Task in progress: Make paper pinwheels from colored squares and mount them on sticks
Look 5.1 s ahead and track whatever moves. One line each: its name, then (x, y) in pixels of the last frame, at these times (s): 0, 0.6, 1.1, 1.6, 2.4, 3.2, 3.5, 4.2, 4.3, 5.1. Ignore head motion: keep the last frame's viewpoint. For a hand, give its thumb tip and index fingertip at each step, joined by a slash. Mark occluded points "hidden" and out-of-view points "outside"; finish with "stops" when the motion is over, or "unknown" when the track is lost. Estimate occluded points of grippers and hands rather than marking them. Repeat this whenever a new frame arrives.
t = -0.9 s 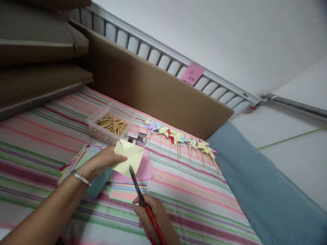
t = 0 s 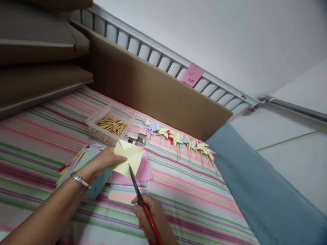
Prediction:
pale yellow paper square: (128, 158) (128, 158) (131, 171) (137, 193) (137, 159) (126, 158) stops
red-handled scissors: (143, 202) (142, 202) (167, 193) (161, 190) hidden (145, 205) stops
left hand: (130, 159)/(130, 156) (130, 159)/(130, 156) (131, 172)/(134, 168) (136, 193)/(142, 190) (140, 162)/(140, 157) (127, 162)/(131, 157) stops
right hand: (132, 206)/(132, 206) (132, 207)/(132, 206) (156, 192)/(157, 180) (151, 194)/(151, 178) unknown

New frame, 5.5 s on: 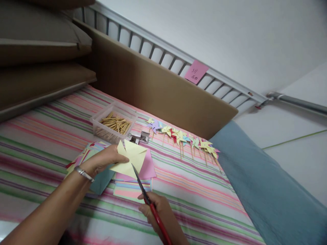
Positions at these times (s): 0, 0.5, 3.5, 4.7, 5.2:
pale yellow paper square: (130, 159) (129, 155) (136, 145) (144, 156) (140, 156)
red-handled scissors: (149, 201) (164, 198) (174, 196) stops
left hand: (130, 161)/(135, 156) (131, 158)/(135, 149) (134, 149)/(137, 142) (141, 154)/(145, 148) (140, 155)/(143, 152)
right hand: (139, 207)/(138, 201) (158, 203)/(157, 199) (159, 208)/(148, 187) (156, 171)/(150, 160) (149, 169)/(147, 161)

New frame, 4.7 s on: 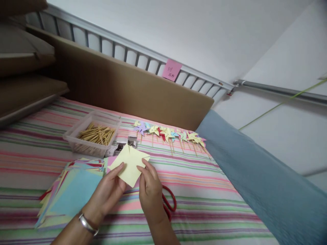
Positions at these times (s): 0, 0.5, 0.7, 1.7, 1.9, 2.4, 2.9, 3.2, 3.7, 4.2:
pale yellow paper square: (130, 164) (126, 166) (127, 165) (133, 168) (134, 168) (135, 170) (135, 180) (138, 183) (130, 173) (123, 168)
left hand: (127, 163)/(131, 155) (126, 164)/(130, 159) (127, 164)/(130, 159) (134, 168)/(137, 168) (134, 169)/(136, 173) (136, 172)/(138, 173) (137, 178)/(139, 171) (141, 182)/(142, 175) (133, 173)/(130, 174) (123, 168)/(123, 166)
right hand: (145, 177)/(136, 167) (137, 177)/(134, 169) (138, 178)/(132, 171) (136, 177)/(135, 178) (138, 176)/(136, 177) (139, 175)/(138, 177) (141, 178)/(144, 160) (142, 183)/(141, 166) (142, 174)/(145, 160) (136, 181)/(130, 176)

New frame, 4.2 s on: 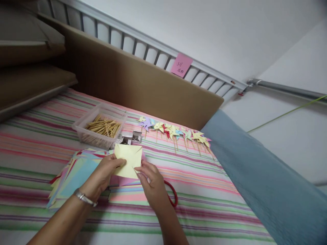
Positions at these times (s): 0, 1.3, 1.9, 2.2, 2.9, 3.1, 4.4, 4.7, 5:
pale yellow paper square: (128, 161) (136, 168) (136, 169) (140, 182) (147, 184) (150, 178) (130, 164) (131, 165) (136, 169)
left hand: (129, 161)/(128, 159) (138, 171)/(137, 171) (138, 171)/(136, 170) (137, 184)/(139, 185) (143, 180)/(143, 173) (145, 173)/(146, 169) (131, 162)/(131, 163) (133, 164)/(132, 164) (138, 169)/(136, 170)
right hand: (141, 174)/(135, 168) (141, 172)/(143, 177) (142, 171)/(143, 175) (148, 179)/(151, 156) (150, 183)/(148, 160) (152, 174)/(156, 155) (142, 180)/(134, 173) (139, 176)/(136, 176) (141, 173)/(139, 174)

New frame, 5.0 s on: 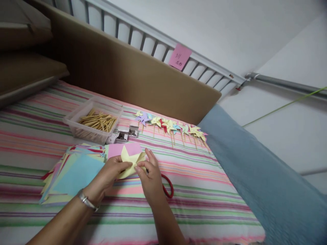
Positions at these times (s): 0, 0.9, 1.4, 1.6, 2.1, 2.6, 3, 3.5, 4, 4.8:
pale yellow paper square: (132, 163) (133, 165) (135, 170) (137, 176) (143, 171) (138, 169) (131, 163) (124, 158) (125, 159) (130, 166)
left hand: (134, 163)/(132, 164) (137, 166)/(134, 167) (136, 173)/(136, 171) (138, 179)/(138, 180) (139, 164)/(139, 159) (142, 168)/(142, 166) (133, 160)/(129, 161) (125, 155)/(119, 155) (128, 156)/(128, 154) (133, 165)/(134, 164)
right hand: (137, 167)/(135, 168) (138, 169)/(137, 170) (143, 171)/(144, 154) (143, 178)/(139, 155) (147, 169)/(149, 151) (141, 167)/(147, 151) (142, 164)/(145, 151) (140, 172)/(131, 162) (141, 168)/(136, 164) (136, 170)/(134, 170)

